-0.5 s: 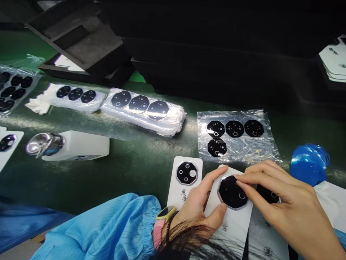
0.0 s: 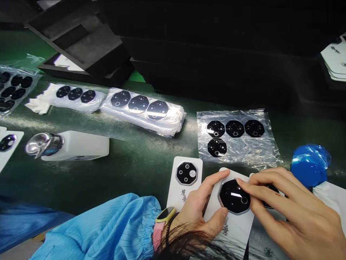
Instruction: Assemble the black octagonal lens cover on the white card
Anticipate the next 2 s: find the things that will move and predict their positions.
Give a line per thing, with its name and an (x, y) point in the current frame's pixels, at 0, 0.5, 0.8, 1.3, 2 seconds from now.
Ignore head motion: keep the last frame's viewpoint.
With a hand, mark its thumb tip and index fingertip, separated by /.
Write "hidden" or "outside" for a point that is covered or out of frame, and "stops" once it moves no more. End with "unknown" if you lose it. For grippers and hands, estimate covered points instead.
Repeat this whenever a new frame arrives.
black octagonal lens cover: (235, 196) (232, 194) (238, 197) (236, 196) (236, 210)
white card with octagonal camera frame: (227, 224) (226, 223) (228, 223) (225, 221) (227, 242)
left hand: (227, 209)/(228, 172) (225, 209)/(228, 171) (228, 209)/(216, 158) (224, 200)/(230, 189) (234, 193)/(216, 201)
right hand: (252, 190)/(239, 193) (250, 194)/(232, 184) (264, 183)/(250, 174) (240, 192)/(240, 193) (245, 214)/(238, 206)

